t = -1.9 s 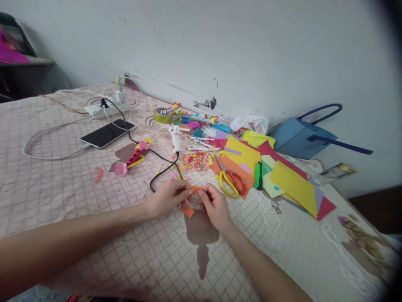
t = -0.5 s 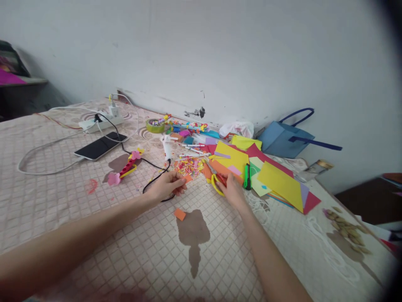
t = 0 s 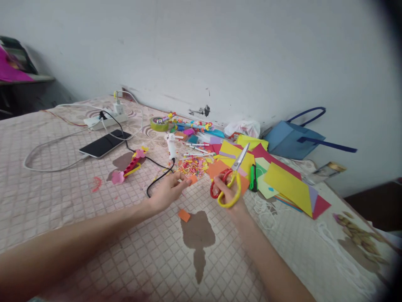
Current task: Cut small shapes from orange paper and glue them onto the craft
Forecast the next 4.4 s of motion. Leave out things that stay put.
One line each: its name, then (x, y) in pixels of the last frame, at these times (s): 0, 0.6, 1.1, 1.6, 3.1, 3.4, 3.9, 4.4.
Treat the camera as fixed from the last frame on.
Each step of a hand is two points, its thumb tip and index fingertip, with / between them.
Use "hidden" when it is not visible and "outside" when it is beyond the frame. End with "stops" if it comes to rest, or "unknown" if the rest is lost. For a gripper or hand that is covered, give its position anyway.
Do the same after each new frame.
yellow and red scissors: (232, 174) (223, 180) (220, 182) (218, 182) (215, 182) stops
small folded orange paper: (193, 180) (199, 190) (196, 192) (193, 193) (190, 191) (191, 195) (191, 197) (192, 199)
left hand: (192, 180)/(185, 186) (177, 186)/(183, 183) (194, 193)/(191, 196) (197, 199)/(191, 202) (192, 187)/(186, 192) (195, 195)/(189, 198) (195, 190)/(187, 199) (196, 196)/(189, 201)
right hand: (216, 177)/(217, 182) (205, 186)/(210, 187) (202, 189)/(208, 189) (199, 192)/(204, 189) (198, 192)/(201, 190) stops

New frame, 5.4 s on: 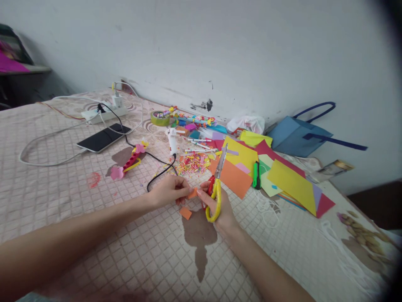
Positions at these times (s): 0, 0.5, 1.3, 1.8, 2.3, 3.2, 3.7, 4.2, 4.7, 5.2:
yellow and red scissors: (217, 180) (217, 180) (216, 180) (217, 180) (225, 177) (228, 176) (224, 177) (225, 177) (222, 177) (213, 185)
small folded orange paper: (193, 194) (193, 195) (193, 192) (193, 190) (202, 187) (204, 188) (199, 188) (200, 189) (198, 189) (193, 166)
left hand: (197, 191)/(188, 196) (196, 183)/(189, 197) (196, 185)/(189, 195) (196, 188)/(188, 195) (207, 185)/(198, 190) (202, 178)/(196, 183) (204, 193)/(196, 197) (202, 186)/(195, 190) (201, 186)/(195, 189) (195, 167)/(190, 170)
right hand: (198, 191)/(202, 188) (199, 191)/(202, 187) (198, 192)/(201, 189) (200, 190)/(203, 188) (206, 185)/(209, 183) (210, 183)/(213, 181) (205, 185)/(209, 183) (206, 184)/(209, 184) (204, 187)/(208, 184) (206, 185)/(204, 195)

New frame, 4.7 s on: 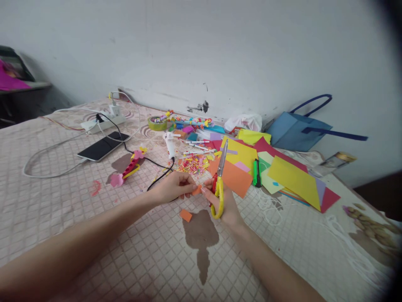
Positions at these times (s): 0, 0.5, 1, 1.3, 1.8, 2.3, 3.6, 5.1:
yellow and red scissors: (219, 178) (211, 186) (205, 191) (204, 192) (204, 192) (204, 191) (213, 183) (223, 180)
small folded orange paper: (197, 190) (190, 168) (186, 162) (185, 162) (185, 162) (186, 162) (198, 195) (205, 191)
smartphone: (104, 146) (104, 146) (104, 146) (104, 146) (104, 146) (104, 146) (104, 143) (86, 157)
left hand: (199, 187)/(193, 191) (192, 169)/(187, 172) (187, 162)/(182, 165) (187, 162)/(183, 166) (188, 162)/(183, 166) (188, 163)/(184, 167) (119, 151)/(113, 149) (57, 147)/(60, 161)
right hand: (203, 188)/(206, 185) (204, 187)/(203, 196) (196, 194)/(202, 204) (195, 196)/(204, 206) (196, 197)/(204, 205) (195, 196)/(203, 205) (200, 192)/(205, 191) (208, 187)/(212, 187)

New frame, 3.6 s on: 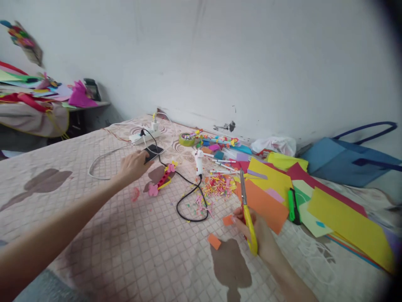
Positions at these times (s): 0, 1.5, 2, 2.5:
yellow and red scissors: (246, 210) (257, 209) stops
small folded orange paper: (228, 221) (235, 217) stops
smartphone: (148, 155) (135, 166) stops
left hand: (158, 163)/(152, 160) (116, 155)/(114, 166) (122, 167)/(109, 159) (122, 171)/(109, 162)
right hand: (232, 218)/(236, 217) (240, 213)/(242, 213) stops

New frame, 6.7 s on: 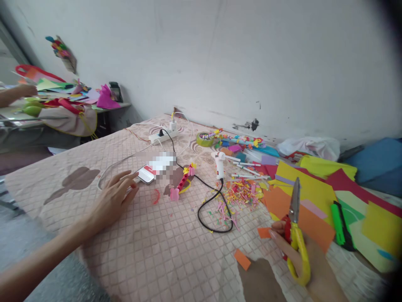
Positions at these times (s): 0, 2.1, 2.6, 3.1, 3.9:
left hand: (137, 191)/(138, 189) (152, 183)/(155, 173) (137, 180)/(142, 171) (143, 180)/(146, 173) (241, 252)/(241, 252)

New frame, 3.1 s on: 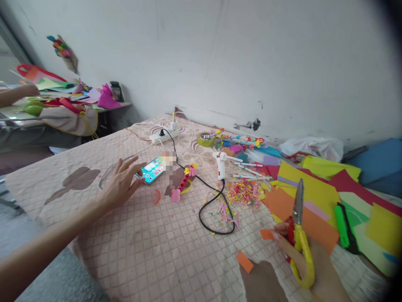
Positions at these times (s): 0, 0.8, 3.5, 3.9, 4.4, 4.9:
yellow and red scissors: (299, 231) (303, 234) (299, 242) (299, 242) (298, 241) (297, 239)
small folded orange paper: (267, 234) (267, 235) (264, 246) stops
left hand: (144, 180)/(148, 173) (244, 254)/(244, 254) (142, 194)/(140, 192) (138, 197)/(139, 197) (138, 206)/(143, 207) (185, 245)/(191, 238)

